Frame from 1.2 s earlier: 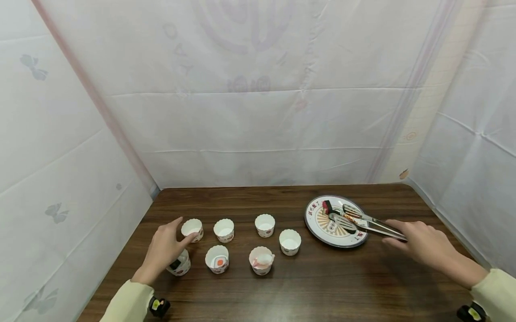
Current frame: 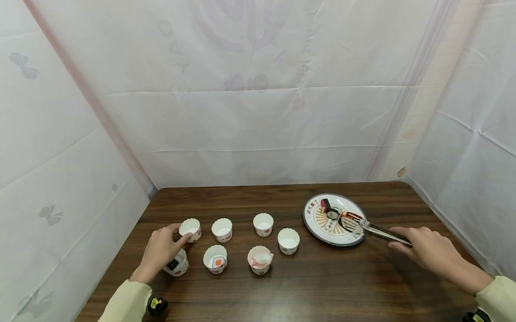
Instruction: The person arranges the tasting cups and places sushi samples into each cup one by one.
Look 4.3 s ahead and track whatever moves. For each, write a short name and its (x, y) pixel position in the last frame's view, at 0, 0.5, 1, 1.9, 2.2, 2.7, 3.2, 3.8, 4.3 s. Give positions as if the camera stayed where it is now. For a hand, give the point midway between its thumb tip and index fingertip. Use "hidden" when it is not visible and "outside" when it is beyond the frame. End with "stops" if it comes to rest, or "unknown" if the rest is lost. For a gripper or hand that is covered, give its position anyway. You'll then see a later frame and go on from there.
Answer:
metal serving tongs: (374, 229) (374, 229) (374, 229) (375, 226) (371, 222) (354, 215) (327, 207) (285, 206) (254, 206)
orange roe-topped sushi: (347, 218) (347, 218) (348, 217) (347, 215) (343, 211) (328, 205) (302, 203) (262, 205) (232, 208)
right hand: (384, 239) (385, 237) (385, 238) (386, 233) (382, 230) (365, 220) (336, 212) (294, 209) (263, 209)

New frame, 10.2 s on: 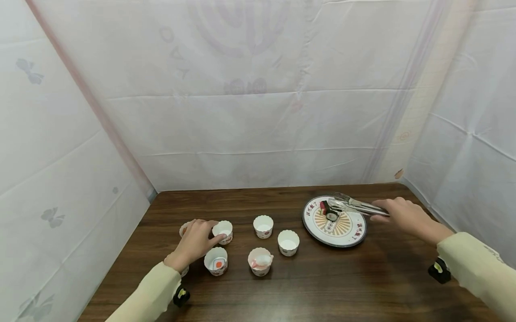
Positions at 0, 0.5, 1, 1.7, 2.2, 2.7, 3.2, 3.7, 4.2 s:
metal serving tongs: (358, 207) (363, 213) (356, 219) (356, 226) (356, 226) (355, 225) (355, 225) (356, 221) (344, 212)
round white sushi roll in seaweed: (332, 216) (332, 216) (332, 216) (331, 218) (331, 218) (331, 218) (331, 218) (330, 215) (320, 210)
right hand: (366, 213) (369, 220) (363, 227) (360, 232) (360, 231) (360, 231) (361, 230) (362, 227) (351, 216)

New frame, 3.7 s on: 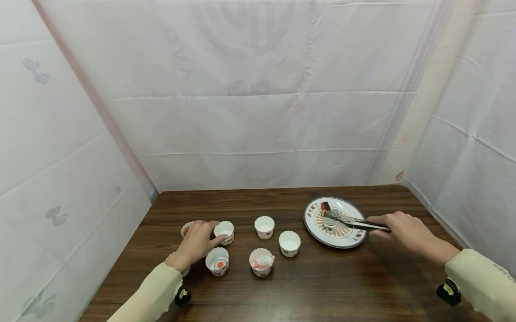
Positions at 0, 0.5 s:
metal serving tongs: (357, 223) (345, 213)
round white sushi roll in seaweed: (331, 216) (321, 211)
right hand: (363, 228) (352, 217)

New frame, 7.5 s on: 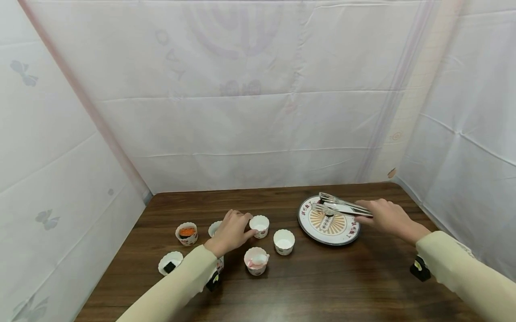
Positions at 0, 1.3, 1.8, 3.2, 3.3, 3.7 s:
metal serving tongs: (345, 207) (355, 215) (356, 215) (351, 212) (349, 212) (334, 211)
small white sushi piece: (330, 211) (330, 211) (330, 212) (323, 207) (322, 207) (308, 207)
right hand: (350, 212) (363, 223) (365, 224) (358, 218) (356, 217) (342, 215)

